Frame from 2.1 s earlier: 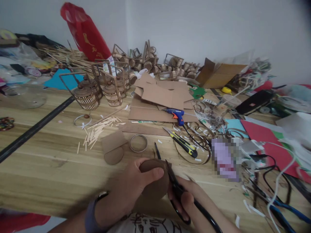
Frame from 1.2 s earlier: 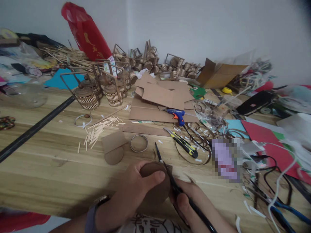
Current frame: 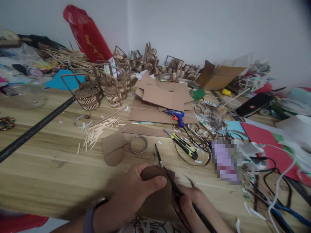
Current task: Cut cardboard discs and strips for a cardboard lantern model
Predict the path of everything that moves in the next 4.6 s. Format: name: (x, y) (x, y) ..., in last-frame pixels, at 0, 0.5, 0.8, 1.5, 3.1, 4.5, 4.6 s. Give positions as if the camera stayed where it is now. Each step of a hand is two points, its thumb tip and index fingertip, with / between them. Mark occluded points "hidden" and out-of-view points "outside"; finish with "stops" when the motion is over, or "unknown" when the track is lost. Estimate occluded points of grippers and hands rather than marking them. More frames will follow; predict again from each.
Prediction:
black scissors: (178, 195) (180, 197) (179, 198) (180, 199) (181, 202) (177, 193) (177, 192)
brown cardboard disc: (156, 186) (157, 188) (156, 190) (157, 191) (157, 197) (155, 187) (155, 187)
left hand: (166, 180)/(164, 176) (167, 179)/(164, 179) (167, 181)/(164, 182) (167, 185)/(165, 186) (172, 192)/(168, 188) (167, 179)/(162, 175) (167, 180)/(162, 176)
right hand: (179, 194)/(181, 211) (182, 202)/(179, 213) (179, 201)/(182, 214) (177, 207)/(180, 219) (179, 210)/(184, 223) (174, 198)/(178, 211) (171, 195)/(178, 210)

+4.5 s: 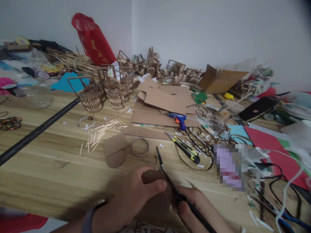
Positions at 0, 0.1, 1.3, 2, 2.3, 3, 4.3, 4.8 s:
black scissors: (179, 197) (179, 197) (181, 199) (183, 197) (182, 196) (183, 200) (185, 206) (186, 208)
brown cardboard disc: (156, 191) (156, 191) (157, 191) (158, 193) (158, 193) (158, 194) (161, 204) (162, 201)
left hand: (168, 183)/(163, 178) (168, 184)/(163, 180) (168, 186)/(163, 184) (171, 186)/(165, 185) (170, 186)/(165, 185) (170, 189)/(165, 185) (176, 208)/(149, 211) (175, 209)/(157, 217)
right hand: (176, 202)/(180, 216) (173, 199)/(180, 215) (180, 210)/(179, 221) (183, 210)/(175, 213) (178, 202)/(179, 215) (174, 217)/(183, 216) (174, 232)/(173, 223) (178, 225)/(175, 222)

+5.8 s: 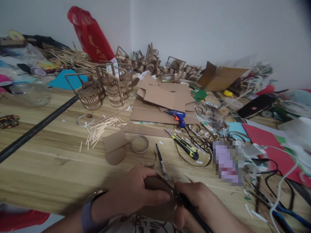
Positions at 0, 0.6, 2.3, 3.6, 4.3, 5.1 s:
black scissors: (183, 201) (181, 177) hidden (154, 131) stops
brown cardboard disc: (159, 193) (157, 175) (125, 164) stops
curved cardboard offcut: (151, 164) (151, 164) (151, 164) (165, 186) outside hidden
angular cardboard offcut: hidden hidden (185, 195) (185, 190) outside hidden
left hand: (171, 199)/(170, 194) (156, 166)/(157, 166) (148, 188)/(153, 189) (165, 198)/(163, 196) outside/(187, 211) (153, 209)/(154, 201)
right hand: (170, 214)/(179, 214) (162, 168)/(170, 177) unknown

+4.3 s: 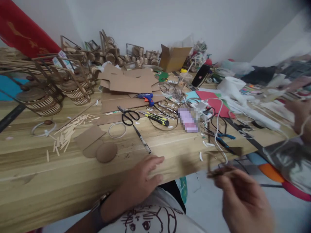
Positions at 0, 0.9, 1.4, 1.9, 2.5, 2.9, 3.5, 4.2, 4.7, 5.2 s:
brown cardboard disc: (106, 152) (106, 152) (106, 152) (106, 152) (104, 153) (98, 148) (85, 143) (116, 143) (97, 125) (100, 119)
small cardboard rectangle: (90, 137) (90, 137) (90, 137) (90, 137) (90, 137) (95, 132) (72, 129) (70, 131) stops
notched cardboard sheet: (131, 83) (131, 83) (131, 83) (131, 83) (131, 83) (131, 83) (131, 83) (131, 83) (131, 83) (133, 76)
left hand: (160, 177)/(165, 161) (136, 169)/(138, 166) (145, 161)/(146, 155) (104, 157)/(94, 152) (93, 151)/(98, 146) (94, 144)/(92, 135) (73, 138)/(69, 134) (113, 139)/(121, 134) (92, 119)/(98, 116) (100, 115)/(101, 117)

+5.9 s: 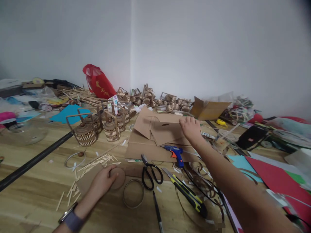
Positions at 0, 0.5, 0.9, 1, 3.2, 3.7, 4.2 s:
black scissors: (151, 172) (151, 172) (151, 172) (151, 172) (151, 172) (151, 172) (201, 165)
brown cardboard disc: (117, 178) (116, 179) (116, 178) (116, 178) (110, 193) stops
large rectangular cardboard sheet: (168, 135) (164, 138) (163, 139) hidden outside outside outside
long cardboard strip: (141, 170) (141, 170) (141, 170) (141, 170) (141, 170) (141, 170) (147, 172)
black and clear pen: (158, 213) (158, 213) (158, 213) (158, 213) (184, 203) (187, 211) (192, 219)
left hand: (117, 172)/(119, 168) (118, 173)/(120, 168) (115, 172)/(119, 168) (115, 172)/(118, 168) outside/(84, 220) (102, 203)/(107, 198) (137, 176)/(140, 172)
right hand: (180, 127)/(181, 122) (171, 141)/(170, 136) (170, 144)/(167, 139) unknown

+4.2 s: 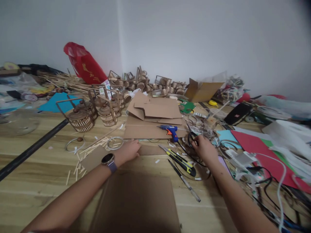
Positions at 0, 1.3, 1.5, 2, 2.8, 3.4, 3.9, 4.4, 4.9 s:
large rectangular cardboard sheet: (137, 203) (137, 203) (137, 203) (137, 203) (139, 209) (152, 191) (148, 183) stops
long cardboard strip: (146, 150) (121, 94) (148, 123) (149, 156) (131, 202) (156, 198) (150, 201) (148, 195) (150, 192)
black and clear pen: (184, 180) (179, 168) (181, 169) (188, 179) stops
left hand: (137, 154)/(139, 150) (126, 114)/(128, 116) (135, 131)/(135, 131) (130, 160)/(134, 163) outside/(117, 192) (134, 218)/(143, 191) (119, 210)/(130, 191) (112, 208)/(122, 199) (114, 205)/(124, 197)
right hand: (193, 141)/(194, 141) (188, 176)/(182, 173) (184, 166)/(183, 165) (181, 149)/(177, 157) (171, 226)/(160, 190) (181, 200)/(172, 185) (177, 198)/(168, 186) (180, 194)/(170, 186) (182, 194)/(173, 184)

